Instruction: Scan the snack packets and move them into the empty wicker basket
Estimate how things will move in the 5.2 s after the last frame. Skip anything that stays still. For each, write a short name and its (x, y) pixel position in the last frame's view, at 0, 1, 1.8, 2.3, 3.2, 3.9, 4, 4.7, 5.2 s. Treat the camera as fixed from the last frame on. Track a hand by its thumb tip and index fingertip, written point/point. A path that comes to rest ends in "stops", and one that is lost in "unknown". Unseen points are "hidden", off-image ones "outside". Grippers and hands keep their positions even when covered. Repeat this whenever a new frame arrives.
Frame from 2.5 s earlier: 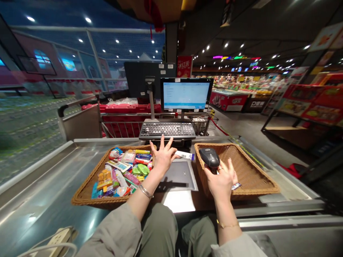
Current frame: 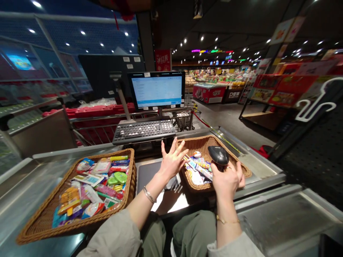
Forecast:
black handheld barcode scanner: (219, 156) (170, 156) (153, 160) (150, 160) (152, 160) (153, 160) (153, 160) (155, 160) (156, 160)
pink candy stick pack: (108, 192) (108, 192) (108, 192) (108, 192) (108, 192) (104, 195) (104, 195) (96, 172) (111, 162)
left hand: (187, 160)/(189, 151) (142, 169)/(141, 157) (104, 186)/(109, 174) (103, 192)/(106, 183) (99, 190)/(98, 183) (98, 194)/(97, 189) (97, 195)/(97, 190) (88, 172)/(88, 168) (101, 164)/(105, 161)
right hand: (213, 161)/(217, 163) (167, 165)/(171, 162) (151, 169)/(155, 166) (147, 168)/(151, 167) (149, 168)/(153, 167) (150, 167)/(154, 167) (150, 168)/(155, 167) (152, 168)/(156, 166) (153, 168)/(157, 166)

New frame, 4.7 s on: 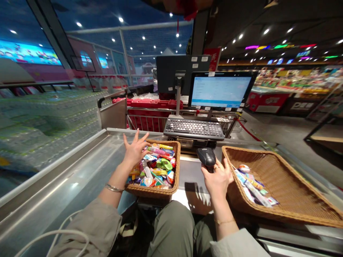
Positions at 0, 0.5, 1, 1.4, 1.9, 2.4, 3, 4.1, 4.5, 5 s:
black handheld barcode scanner: (207, 158) (209, 158) (211, 158) (208, 159) (204, 160) (203, 161) (204, 161) (239, 161) (263, 166) (286, 174)
pink candy stick pack: (159, 151) (173, 148) (189, 150) (193, 149) (198, 150) (200, 149) (201, 150) (222, 152) (243, 158) (260, 165)
left hand: (149, 150)/(150, 147) (161, 146)/(163, 145) (176, 149)/(177, 147) (182, 149)/(183, 147) (184, 149)/(186, 147) (185, 148)/(186, 146) (186, 148)/(188, 145) (204, 150)/(204, 147) (216, 154)/(217, 151) (233, 162)/(234, 159)
right hand: (204, 165)/(206, 164) (206, 165)/(208, 165) (209, 166)/(211, 164) (207, 167)/(209, 167) (204, 170)/(205, 166) (203, 171)/(204, 167) (206, 171)/(205, 167) (234, 169)/(240, 165) (255, 174)/(261, 172) (275, 179)/(282, 182)

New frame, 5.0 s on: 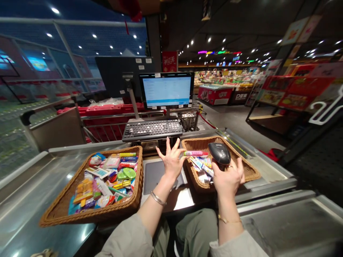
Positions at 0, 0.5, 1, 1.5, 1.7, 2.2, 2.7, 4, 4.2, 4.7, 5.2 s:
black handheld barcode scanner: (219, 153) (227, 156) (228, 156) (205, 153) (189, 152) (162, 156) (151, 158) (148, 158) (149, 158) stops
pink candy stick pack: (195, 153) (204, 155) hidden hidden hidden hidden hidden hidden hidden hidden hidden
white and purple candy stick pack: (103, 188) (103, 188) (103, 188) (103, 188) (103, 188) (103, 188) (103, 188) (103, 188) (103, 188) (117, 181) (124, 167)
left hand: (186, 155)/(186, 152) (193, 157)/(195, 154) (201, 161)/(197, 149) (184, 160)/(176, 147) (171, 159)/(164, 147) (134, 161)/(129, 153) (118, 173)/(117, 167) (103, 190)/(108, 184) (104, 195)/(108, 187) (115, 180)/(113, 179) (120, 170)/(119, 170)
right hand: (213, 160)/(218, 161) (220, 161)/(226, 161) (222, 161)/(227, 162) (199, 160)/(204, 158) (185, 160)/(190, 157) (160, 164)/(163, 161) (149, 167)/(153, 163) (146, 167)/(150, 164) (147, 166)/(151, 163) (149, 166)/(153, 161) (150, 166)/(153, 162)

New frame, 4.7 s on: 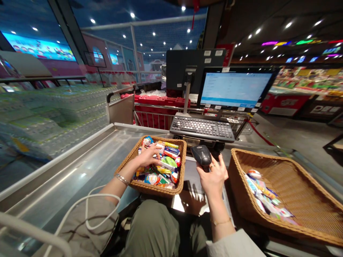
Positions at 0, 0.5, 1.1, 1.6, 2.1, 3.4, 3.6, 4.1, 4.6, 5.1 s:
black handheld barcode scanner: (202, 156) (202, 156) (204, 157) (206, 157) (205, 157) (210, 159) (211, 159) (210, 159) (210, 159) (222, 160)
white and purple candy stick pack: (164, 165) (169, 155) (169, 157) (169, 157) (174, 148) (199, 145) (199, 145) (201, 145) (201, 143) (209, 145)
left hand: (161, 163)/(159, 162) (164, 156)/(163, 155) (165, 163)/(164, 160) (165, 162)/(163, 159) (169, 150)/(166, 150) (191, 147)/(189, 147) (191, 147)/(190, 147) (193, 147)/(191, 147) (194, 147)/(192, 146) (198, 148)/(197, 146)
right hand: (199, 164)/(202, 160) (200, 164)/(203, 161) (203, 165)/(205, 162) (204, 165)/(206, 162) (203, 164)/(205, 162) (208, 169)/(211, 166) (209, 169)/(211, 166) (210, 169)/(211, 167) (210, 169)/(210, 168) (221, 169)/(222, 166)

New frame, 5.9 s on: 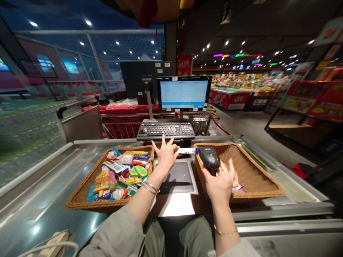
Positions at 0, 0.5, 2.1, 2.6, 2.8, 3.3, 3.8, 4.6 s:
black handheld barcode scanner: (209, 158) (226, 160) hidden (208, 158) (193, 157) (174, 158) stops
white and purple candy stick pack: (187, 151) (200, 159) (223, 182) stops
left hand: (178, 152)/(179, 150) (191, 155)/(192, 154) (205, 160)/(204, 148) (181, 161)/(179, 151) (170, 161)/(168, 150) (143, 163)/(142, 154) (126, 172)/(127, 162) (124, 183)/(125, 183)
right hand: (205, 165)/(208, 165) (220, 167)/(224, 168) unknown

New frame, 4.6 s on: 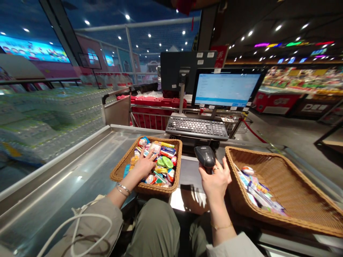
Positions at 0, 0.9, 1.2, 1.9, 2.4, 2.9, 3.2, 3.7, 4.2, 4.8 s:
green gum pack: (159, 177) (165, 157) (165, 158) (166, 158) (169, 149) (179, 145) (187, 146) (193, 147) stops
left hand: (152, 169)/(153, 169) (159, 152)/(156, 152) (159, 152)/(158, 153) (158, 159)/(160, 155) (161, 152)/(162, 148) (172, 148)/(172, 144) (179, 149)/(179, 144) (184, 150)/(185, 145) stops

